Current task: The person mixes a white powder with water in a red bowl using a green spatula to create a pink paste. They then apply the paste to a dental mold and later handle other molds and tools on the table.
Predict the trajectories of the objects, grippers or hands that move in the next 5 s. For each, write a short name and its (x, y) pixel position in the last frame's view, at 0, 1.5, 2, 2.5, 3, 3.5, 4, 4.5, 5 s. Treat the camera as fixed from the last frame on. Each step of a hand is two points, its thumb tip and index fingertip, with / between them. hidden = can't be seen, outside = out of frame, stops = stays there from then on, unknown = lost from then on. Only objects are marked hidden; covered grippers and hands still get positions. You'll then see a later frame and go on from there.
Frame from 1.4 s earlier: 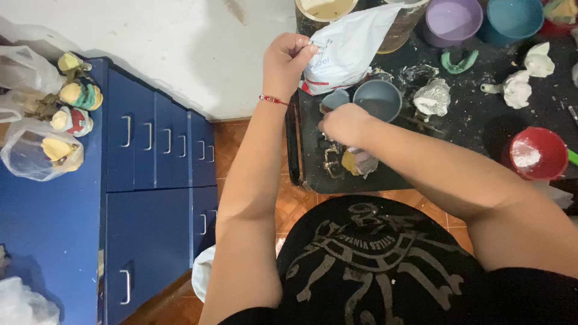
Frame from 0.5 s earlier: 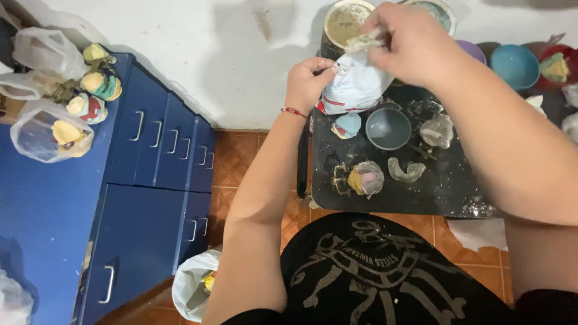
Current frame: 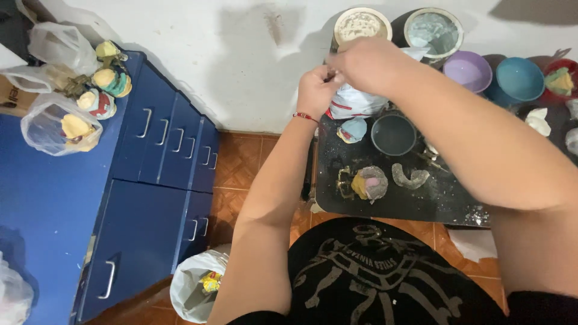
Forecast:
white powder pouch: (359, 97) outside outside outside outside outside stops
red mixing bowl: (532, 207) (532, 207) (532, 207) (532, 207) (494, 205) (395, 190) (395, 184) (480, 172) (513, 191)
purple bowl: (468, 72) (468, 72) (468, 72) (468, 72) (468, 72) (468, 72) (470, 73) outside outside
left hand: (342, 77)/(337, 83) outside outside (566, 122)/(574, 109) (485, 203)/(467, 188) (376, 193)/(378, 178) (376, 190)/(375, 176) (465, 173)/(452, 161) (500, 190)/(489, 175)
right hand: (355, 77)/(346, 72) outside outside (577, 233)/(554, 222) (513, 215)/(496, 206) (467, 112)/(482, 89) (465, 101)/(472, 97) outside outside

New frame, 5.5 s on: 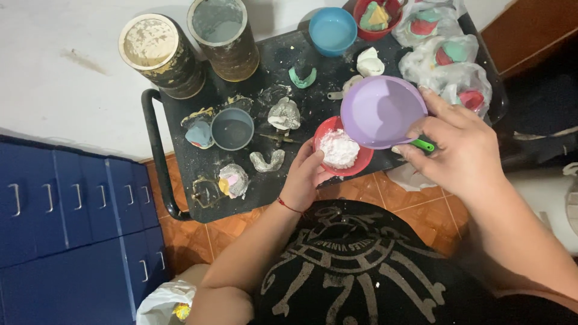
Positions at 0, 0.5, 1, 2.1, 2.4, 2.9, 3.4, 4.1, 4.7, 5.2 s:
red mixing bowl: (342, 147) (336, 148) (300, 166) (315, 156) (345, 149) (352, 154) (346, 156) (339, 156) (335, 156) (339, 160)
purple bowl: (384, 112) (376, 106) (300, 43) (281, 42) stops
green spatula: (422, 144) (422, 144) hidden (398, 136) (403, 130) (357, 153) (358, 148) (345, 144) (332, 163) (334, 150)
left hand: (322, 152)/(326, 138) (314, 153)/(319, 138) (275, 162)/(281, 144) (307, 173)/(308, 140) (322, 150)/(344, 131) (331, 138)/(353, 132) (322, 136)/(346, 132) (316, 132)/(341, 132) (316, 132)/(335, 130) (321, 132)/(344, 134)
right hand: (403, 145)/(414, 135) (398, 141)/(406, 132) (306, 69)/(313, 63) (406, 147)/(409, 144) (411, 140)/(415, 132) (382, 146)/(383, 154) (380, 140)/(383, 148) (372, 137)/(372, 142) (355, 158)/(353, 160) (359, 142)/(358, 148)

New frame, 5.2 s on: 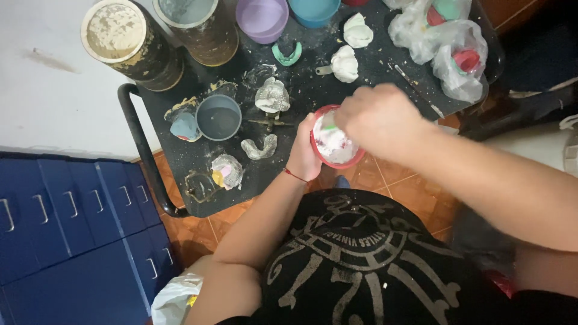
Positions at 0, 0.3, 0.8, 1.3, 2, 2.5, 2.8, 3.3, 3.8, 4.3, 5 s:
red mixing bowl: (336, 137) (330, 133) (313, 119) (275, 136) (284, 129) (311, 133) (316, 134) (312, 133) (310, 132) (285, 146) (271, 139)
purple bowl: (262, 17) (262, 17) (262, 17) (262, 17) (301, 52) (345, 78) (347, 82) (339, 81) (333, 70) (270, 19) (259, 17)
green spatula: (331, 127) (331, 143) (335, 124) (313, 135) (323, 134) (350, 142) (356, 145) (351, 145) (348, 144) (322, 151) (308, 141)
left hand: (315, 110)/(339, 110) (311, 109)/(332, 107) (284, 112)/(299, 99) (240, 142)/(256, 120) (250, 131)/(267, 111) (280, 124)/(301, 107) (284, 125)/(305, 107) (280, 126)/(300, 107) (277, 126)/(296, 108) (252, 143)/(261, 126) (235, 139)/(247, 120)
right hand: (356, 117)/(355, 123) (348, 138)/(349, 140) (342, 134)/(349, 114) (278, 51)/(275, 25) (330, 88)/(338, 69) (368, 114)/(384, 100) (370, 113)/(387, 102) (365, 108)/(379, 99) (361, 107)/(371, 89) (278, 45)/(285, 38) (285, 129)/(294, 117)

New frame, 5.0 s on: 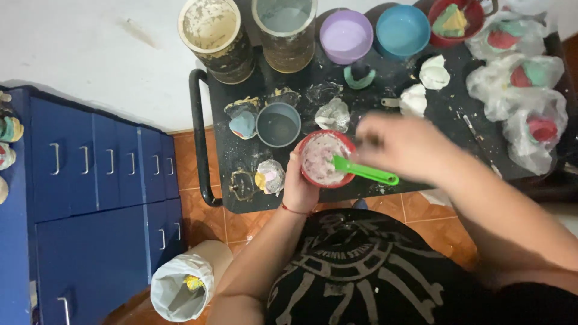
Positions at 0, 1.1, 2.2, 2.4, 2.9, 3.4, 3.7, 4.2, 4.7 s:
red mixing bowl: (327, 159) (390, 165) (381, 160) (384, 161) (392, 174) (381, 142) (429, 142) (430, 146) (412, 138)
green spatula: (364, 171) (419, 153) (406, 157) (403, 157) (393, 157) (388, 168) (461, 139) (437, 155) (445, 124)
left hand: (293, 150)/(308, 135) (379, 145)/(393, 129) (367, 142)/(378, 128) (365, 139)/(386, 125) (378, 163)/(394, 143) (364, 128)/(368, 117) (415, 123)/(418, 110) (419, 127)/(418, 111) (401, 130)/(401, 114)
right hand: (351, 158)/(360, 147) (431, 155)/(445, 161) (414, 167)/(426, 172) (409, 173)/(406, 171) (413, 140)/(412, 149) (394, 178)/(393, 183) (474, 142)/(464, 131) (467, 171)/(445, 152) (458, 129)/(460, 131)

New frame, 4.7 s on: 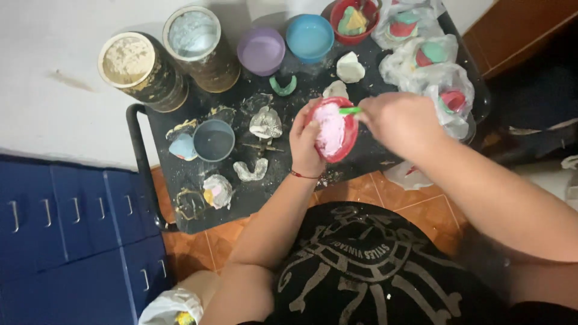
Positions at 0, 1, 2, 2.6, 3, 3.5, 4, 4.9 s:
red mixing bowl: (331, 129) (337, 127) (337, 123) (346, 132) (349, 134) (356, 135) (338, 128) (345, 123)
green spatula: (350, 110) (361, 107) (348, 162) (373, 108) (374, 104) (377, 106) (346, 156) (357, 135)
left hand: (319, 123)/(317, 109) (331, 118)/(318, 107) (329, 117)/(316, 90) (334, 128)/(334, 100) (350, 121)/(345, 104) (357, 120)/(349, 108) (317, 137)/(307, 111) (335, 115)/(327, 95)
right hand: (361, 113)/(366, 114) (377, 113)/(375, 105) (350, 170)/(343, 151) (383, 116)/(384, 106) (393, 101)/(382, 92) (390, 98)/(385, 93) (350, 165)/(339, 162) (377, 151)/(363, 131)

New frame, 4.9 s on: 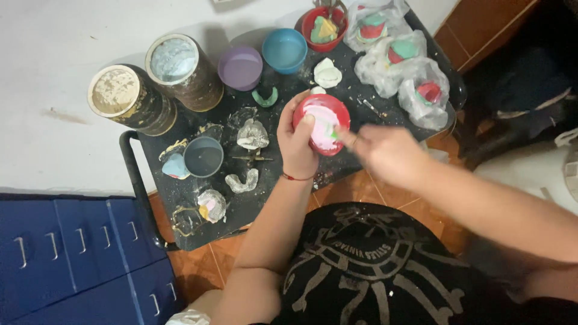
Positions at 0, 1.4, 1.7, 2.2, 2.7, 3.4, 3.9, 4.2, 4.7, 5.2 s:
red mixing bowl: (322, 124) (314, 125) (317, 125) (317, 129) (317, 129) (331, 135) (332, 135) (334, 128) (336, 123) (335, 121)
green spatula: (335, 134) (345, 127) (330, 155) (368, 129) (355, 135) (350, 117) (349, 117) (329, 132) (335, 114) (341, 114)
left hand: (311, 117)/(302, 99) (306, 119)/(287, 111) (300, 142)/(287, 115) (284, 110)/(307, 101) (296, 109)/(300, 102) (328, 136)/(325, 104) (315, 127)/(312, 113) (310, 121)/(320, 94) (323, 109)/(320, 97) (327, 111)/(322, 92)
right hand: (356, 146)/(341, 129) (352, 139)/(351, 131) (339, 164)/(327, 160) (393, 134)/(375, 125) (372, 139)/(376, 155) (376, 116)/(369, 110) (378, 122)/(377, 117) (361, 154)/(352, 143) (369, 134)/(362, 123) (370, 130)/(373, 129)

